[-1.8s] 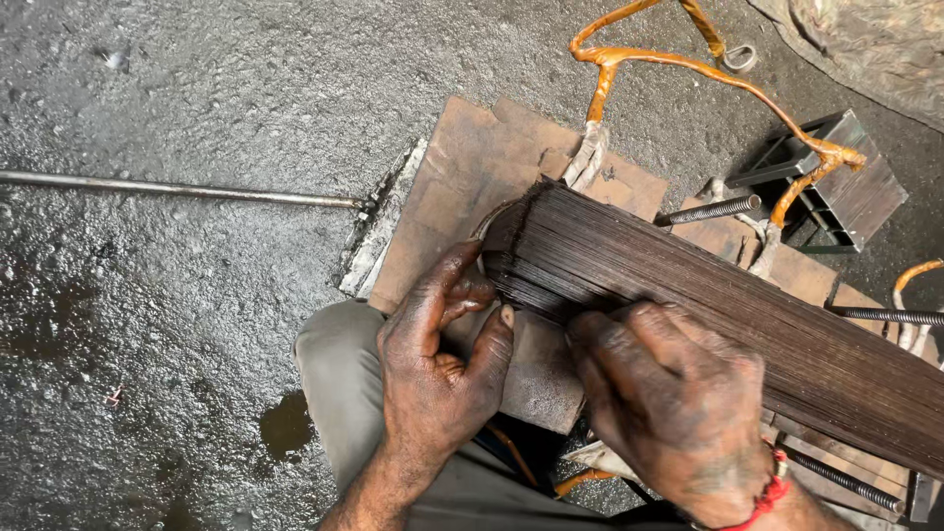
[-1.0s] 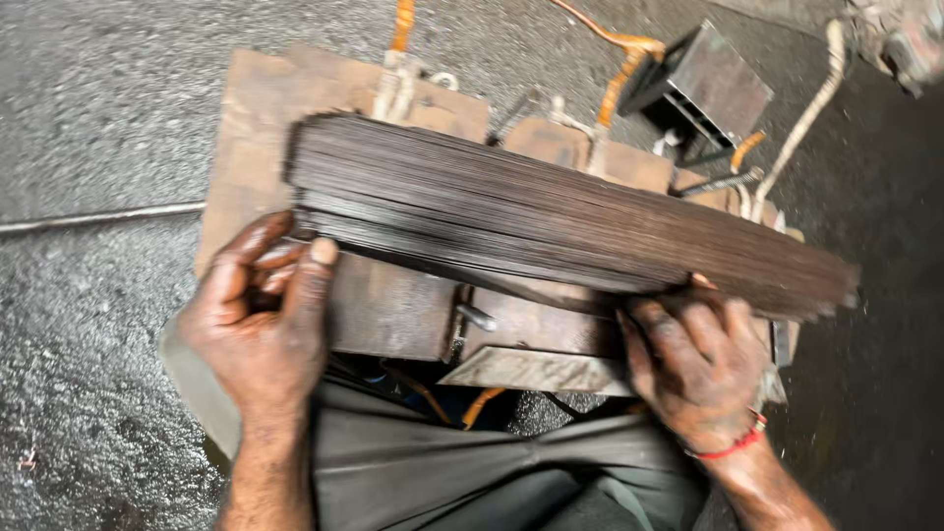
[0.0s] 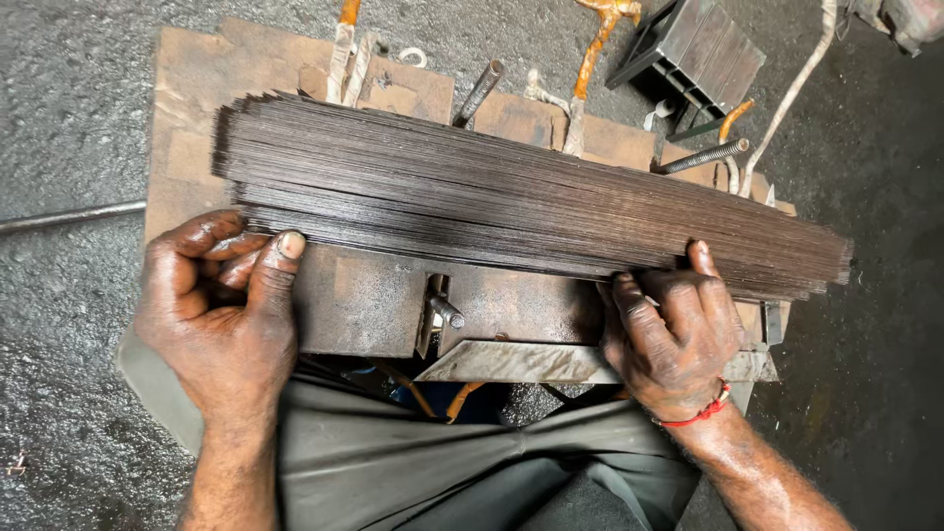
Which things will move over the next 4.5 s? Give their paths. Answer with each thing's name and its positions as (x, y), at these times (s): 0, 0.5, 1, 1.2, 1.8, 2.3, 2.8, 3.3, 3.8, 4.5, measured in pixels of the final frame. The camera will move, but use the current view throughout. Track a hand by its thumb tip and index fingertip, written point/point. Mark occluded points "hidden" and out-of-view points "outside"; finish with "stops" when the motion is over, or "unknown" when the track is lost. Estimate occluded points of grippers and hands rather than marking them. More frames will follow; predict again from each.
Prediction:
thin steel lamination strip: (479, 265) (479, 266) (488, 264) (491, 265) (490, 266) (480, 265) (489, 263) (503, 257) hidden hidden
thin steel lamination strip: (590, 363) (590, 363) (590, 363) (590, 363) (590, 363) (590, 363) (590, 363) (590, 363) (597, 373) (619, 280)
left hand: (295, 243)/(241, 227) (289, 238)/(240, 230) (312, 243)/(243, 223) (319, 240)/(239, 224) (306, 243)/(240, 233) (297, 240)/(234, 230) (309, 237)/(234, 218) (343, 231)/(240, 207) (526, 429)/(542, 392) (385, 275)/(404, 254)
right hand: (618, 294)/(618, 275) (592, 291)/(607, 286) (617, 314)/(606, 284) (618, 319)/(609, 281) (606, 319)/(609, 284) (603, 312)/(608, 280) (603, 308)/(595, 277) (602, 317)/(598, 277) (641, 399)/(646, 353) (784, 315)/(787, 305)

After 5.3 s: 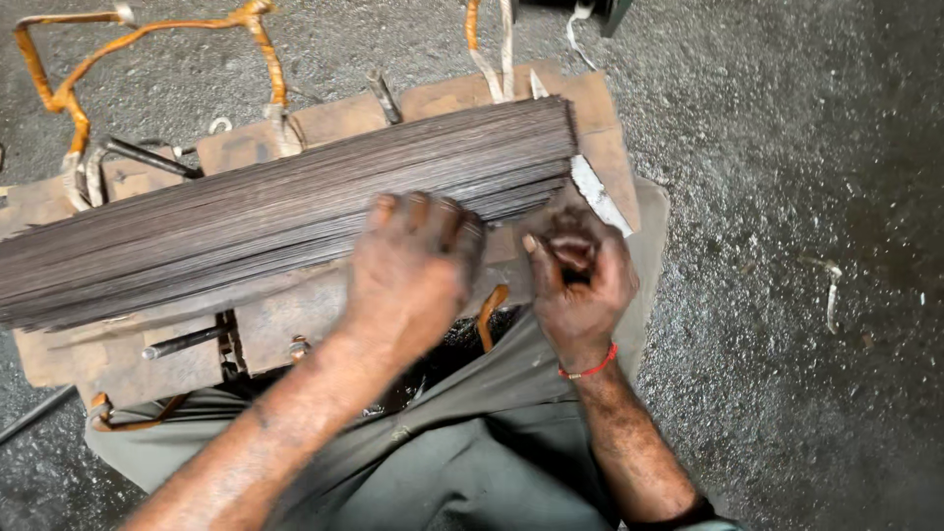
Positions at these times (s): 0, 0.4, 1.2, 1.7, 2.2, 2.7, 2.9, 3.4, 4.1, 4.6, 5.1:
thin steel lamination strip: (302, 277) (320, 274) (326, 268) (314, 265) (325, 263) (326, 263) (321, 264) (302, 272) (356, 250) (363, 253) (353, 255)
left hand: (469, 256)/(473, 227) (479, 285)/(485, 242) (481, 291)/(482, 267) (453, 284)/(469, 248) (478, 238)/(497, 204) (478, 257)/(500, 207) (507, 251)/(518, 215) (496, 257)/(504, 222) (284, 279)/(266, 272) (288, 285)/(275, 278) (274, 317)/(261, 277)
right hand: (531, 235)/(561, 220) (520, 223)/(550, 209) (525, 216)/(548, 209) (519, 222)/(543, 211) (527, 224)/(548, 213) (539, 225)/(556, 214) (535, 226)/(555, 216) (557, 229)/(575, 218) (547, 215)/(548, 210) (539, 225)/(544, 229) (514, 222)/(530, 239)

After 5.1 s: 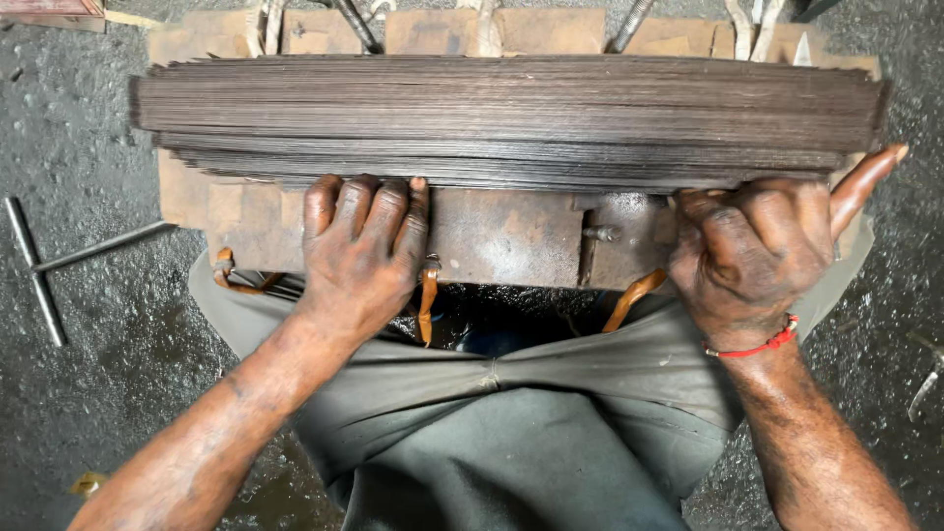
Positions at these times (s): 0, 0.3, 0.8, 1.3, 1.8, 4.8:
white cloth strip: (775, 47) (775, 47) (775, 47) (775, 47) (775, 47) outside
left hand: (413, 228)/(416, 182) (412, 242)/(408, 207) (373, 204)/(359, 66) (407, 197)/(419, 181) (384, 232)/(383, 155) unknown
right hand: (690, 204)/(700, 229) (690, 202)/(679, 211) (862, 180)/(897, 171) (764, 243)/(773, 106) (725, 130)/(724, 94) outside

